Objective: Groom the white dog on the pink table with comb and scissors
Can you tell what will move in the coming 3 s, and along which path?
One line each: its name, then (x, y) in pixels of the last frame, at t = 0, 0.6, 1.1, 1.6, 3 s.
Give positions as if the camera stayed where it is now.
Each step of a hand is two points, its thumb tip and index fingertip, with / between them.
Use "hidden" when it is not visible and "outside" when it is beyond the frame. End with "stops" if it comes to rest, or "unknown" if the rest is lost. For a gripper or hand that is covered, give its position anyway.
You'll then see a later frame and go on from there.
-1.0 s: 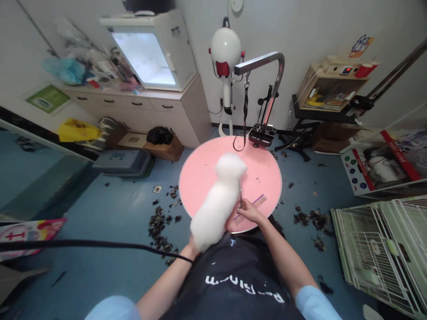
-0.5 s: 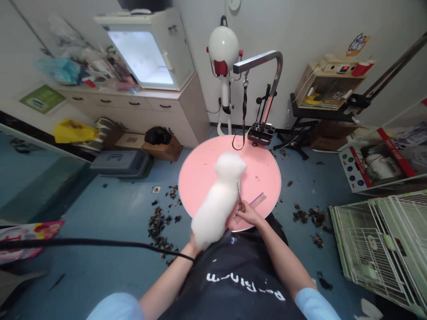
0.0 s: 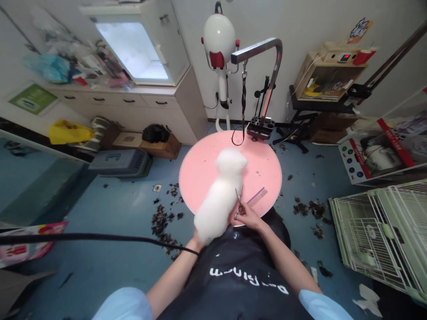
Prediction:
left hand: (210, 213)/(217, 209) (206, 212)/(213, 206) (208, 212)/(215, 206) (209, 213)/(215, 207) (200, 226)/(205, 223)
right hand: (236, 217)/(237, 210) (237, 218)/(238, 213) (237, 217)/(238, 212) (235, 209)/(237, 203) (239, 208)/(240, 202)

